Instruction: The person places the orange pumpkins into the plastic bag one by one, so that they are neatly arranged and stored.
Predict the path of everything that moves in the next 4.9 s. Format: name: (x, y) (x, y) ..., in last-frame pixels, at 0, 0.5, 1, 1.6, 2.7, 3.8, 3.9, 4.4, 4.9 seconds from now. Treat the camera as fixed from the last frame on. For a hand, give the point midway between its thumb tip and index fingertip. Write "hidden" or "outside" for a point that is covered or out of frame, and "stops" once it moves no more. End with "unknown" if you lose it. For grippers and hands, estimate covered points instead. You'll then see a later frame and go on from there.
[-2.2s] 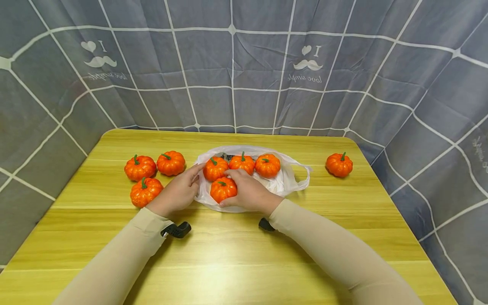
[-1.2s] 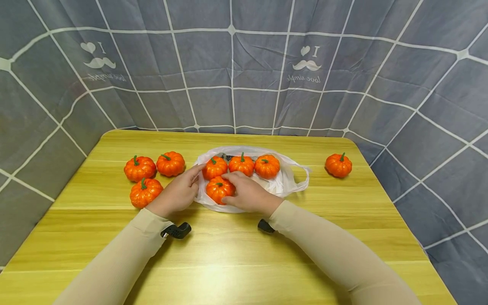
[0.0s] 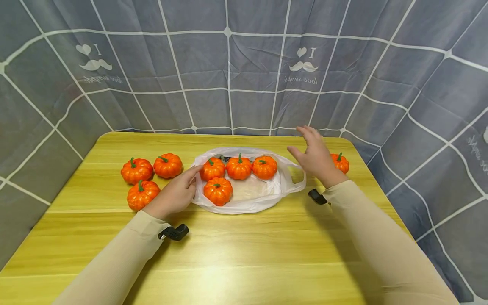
small orange pumpkin: (339, 164) (339, 164) (333, 166) (335, 165) (335, 165) (336, 153) (333, 148) (297, 142) (259, 160)
right hand: (290, 138) (325, 141) (332, 151) (332, 162) (333, 162) (331, 150) (330, 144) (294, 138) (254, 157)

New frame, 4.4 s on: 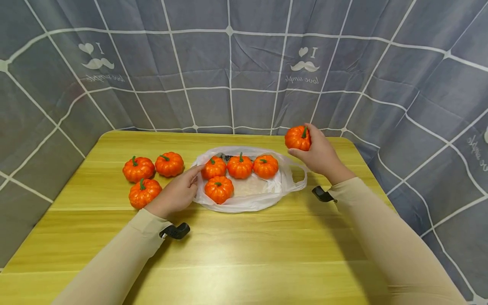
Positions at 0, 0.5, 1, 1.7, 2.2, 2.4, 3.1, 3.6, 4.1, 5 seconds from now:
small orange pumpkin: (298, 139) (260, 157) (247, 171) (246, 184) (246, 185) stops
right hand: (295, 137) (255, 156) (241, 171) (240, 182) stops

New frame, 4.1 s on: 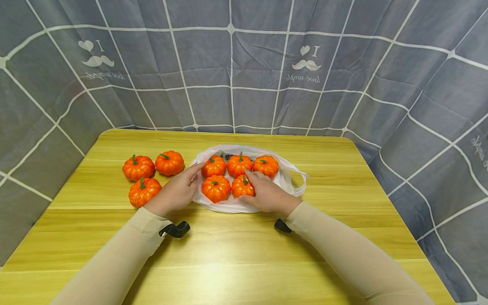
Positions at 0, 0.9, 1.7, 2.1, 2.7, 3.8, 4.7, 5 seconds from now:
right hand: (240, 184) (240, 182) (273, 163) (288, 167) (286, 171) (290, 168) stops

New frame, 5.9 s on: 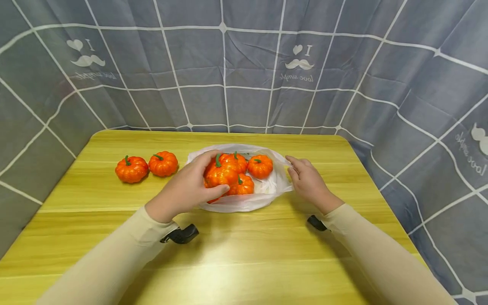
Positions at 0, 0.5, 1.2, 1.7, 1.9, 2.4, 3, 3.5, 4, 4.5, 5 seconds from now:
small orange pumpkin: (221, 176) (260, 170) (268, 180) stops
left hand: (223, 169) (261, 169) (270, 179) (271, 181) (270, 182) (267, 181) (267, 181) (267, 181) (257, 171) (167, 142) (129, 159)

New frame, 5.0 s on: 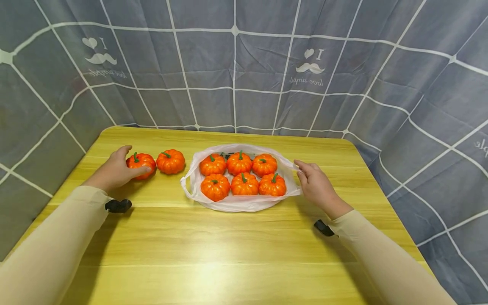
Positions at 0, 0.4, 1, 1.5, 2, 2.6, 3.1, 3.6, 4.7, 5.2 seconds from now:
small orange pumpkin: (141, 166) (141, 164) (141, 164) (141, 165) (141, 165) (140, 165) (132, 147) (192, 147) (229, 168) (230, 167)
left hand: (137, 156) (138, 161) (138, 162) (137, 162) (137, 162) (138, 162) (129, 142) (190, 143) (228, 163) (230, 163)

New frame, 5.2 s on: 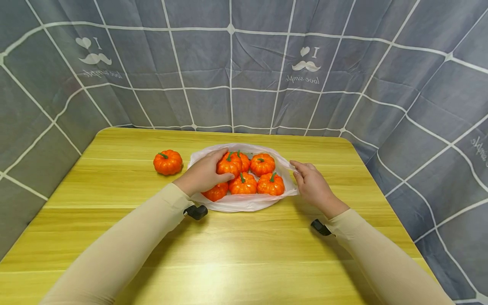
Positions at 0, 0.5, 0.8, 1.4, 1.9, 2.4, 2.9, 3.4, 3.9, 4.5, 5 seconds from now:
left hand: (229, 161) (229, 161) (229, 161) (229, 161) (223, 158) (185, 145) (166, 149) (166, 159) stops

